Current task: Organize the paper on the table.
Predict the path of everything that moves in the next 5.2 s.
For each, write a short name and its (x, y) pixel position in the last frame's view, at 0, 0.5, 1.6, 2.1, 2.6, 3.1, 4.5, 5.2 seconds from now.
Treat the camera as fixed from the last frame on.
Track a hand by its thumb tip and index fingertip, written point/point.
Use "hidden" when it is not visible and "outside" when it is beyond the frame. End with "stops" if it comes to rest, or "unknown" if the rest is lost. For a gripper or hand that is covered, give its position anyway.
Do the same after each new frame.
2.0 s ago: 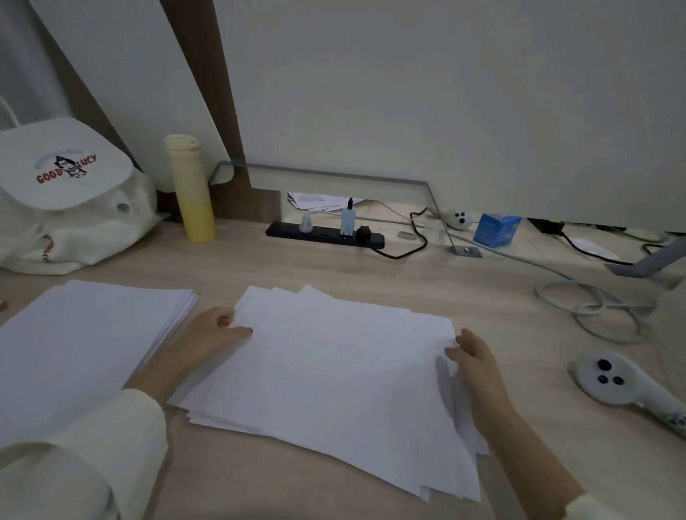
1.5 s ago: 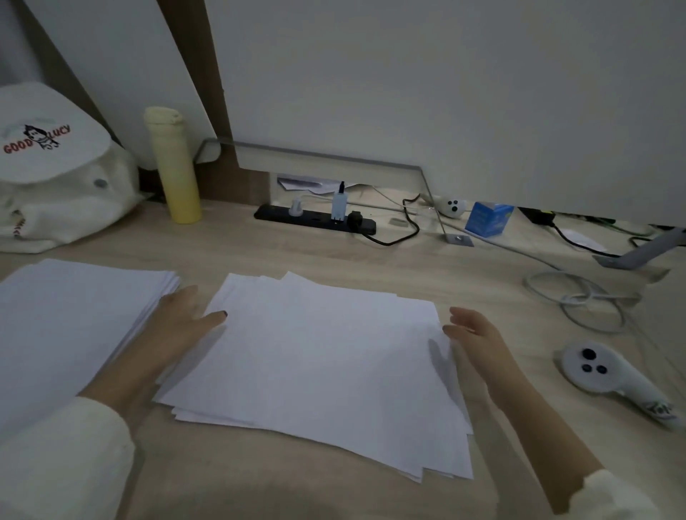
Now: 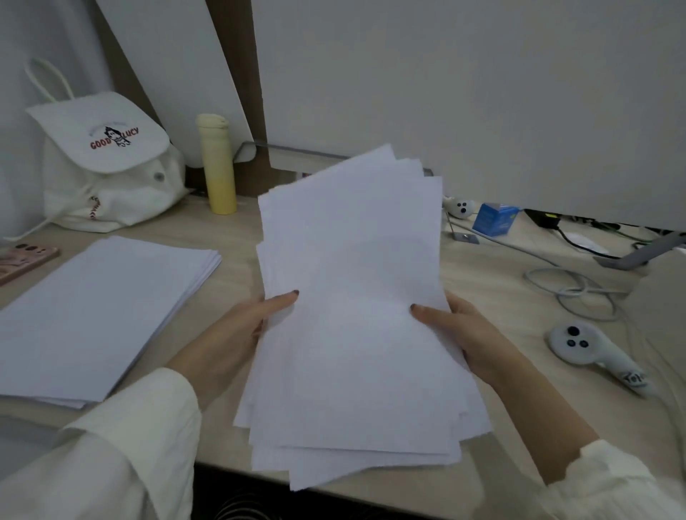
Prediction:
loose stack of white paper: (356, 316) (394, 226) (395, 208) (393, 246) (394, 253) (409, 252) (95, 313) (101, 326)
left hand: (304, 296)/(313, 302) (331, 209)/(328, 191) (352, 113)/(344, 93) (350, 224)/(337, 207) (344, 241)/(330, 220) (353, 253)/(333, 237) outside/(7, 275) (23, 324)/(35, 312)
right hand: (411, 310)/(399, 294) (452, 255)/(440, 231) (470, 143)/(466, 134) (442, 261)/(424, 250) (436, 271)/(433, 262) (482, 270)/(459, 253) (150, 307)/(137, 300) (180, 311)/(177, 313)

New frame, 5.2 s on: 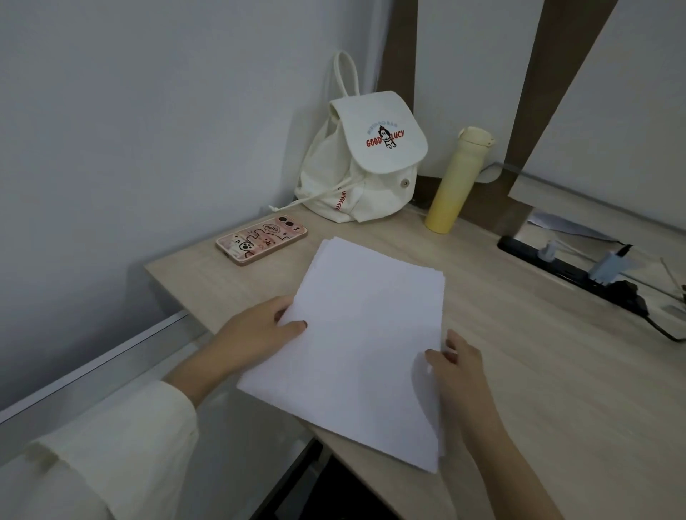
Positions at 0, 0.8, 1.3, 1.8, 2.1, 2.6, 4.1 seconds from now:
loose stack of white paper: (359, 341) (395, 437) (570, 437) outside outside outside outside
left hand: (307, 317)/(307, 302) (343, 393)/(340, 416) (503, 412)/(517, 372) outside outside outside unknown
right hand: (429, 354)/(430, 357) (461, 439)/(461, 387) (664, 440)/(611, 402) outside outside outside outside

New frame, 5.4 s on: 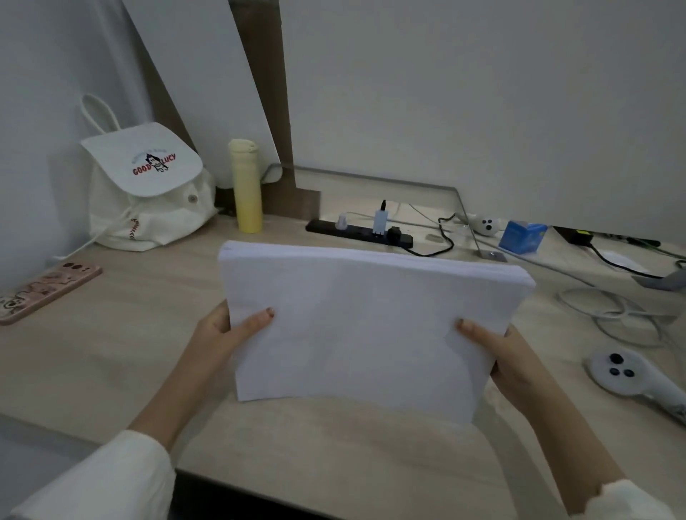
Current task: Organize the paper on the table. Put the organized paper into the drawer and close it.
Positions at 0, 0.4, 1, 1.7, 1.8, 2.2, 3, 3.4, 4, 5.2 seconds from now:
loose stack of white paper: (367, 327) (363, 323) (349, 345) (292, 343) (294, 320) (268, 254) (297, 245) (300, 271) (157, 370) outside
white desk drawer: (38, 456) (38, 456) (38, 456) (38, 456) (38, 456) (38, 456) (38, 456) (38, 456) (38, 456) outside
left hand: (276, 321)/(271, 293) (285, 334)/(279, 299) (257, 298)/(270, 318) (243, 339)/(249, 328) (234, 323)/(239, 304) (197, 251)/(202, 219) (238, 275)/(230, 250) (241, 290)/(235, 271) (66, 325)/(77, 329) outside
right hand: (442, 334)/(447, 304) (451, 326)/(442, 307) (428, 320)/(421, 315) (340, 394)/(345, 350) (357, 382)/(358, 343) (368, 301)/(352, 277) (355, 258)/(355, 235) (353, 278)/(349, 272) (242, 305)/(235, 297) outside

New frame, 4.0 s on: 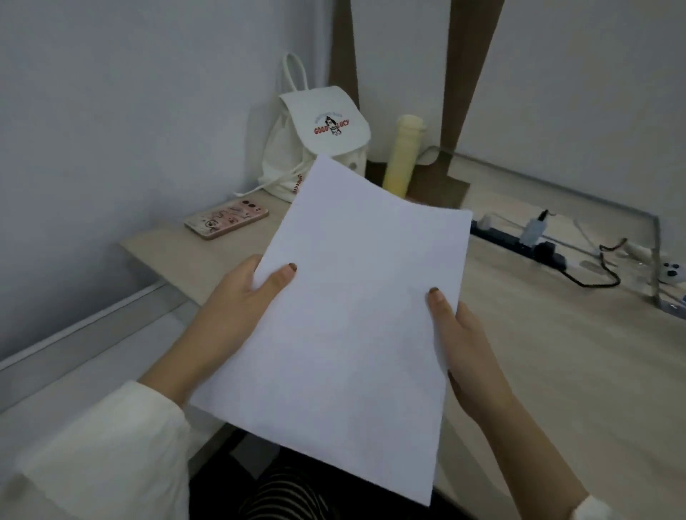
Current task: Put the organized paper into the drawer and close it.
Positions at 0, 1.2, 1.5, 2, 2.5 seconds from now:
loose stack of white paper: (348, 322) (110, 393) (122, 396) (107, 405) (99, 399)
white desk drawer: (107, 370) (109, 416) (109, 415) (105, 421) (101, 417)
left hand: (293, 258)/(299, 264) outside outside outside outside
right hand: (435, 285)/(418, 274) (140, 404)/(136, 394) (147, 416)/(156, 403) (129, 440)/(128, 446) (81, 469)/(80, 464)

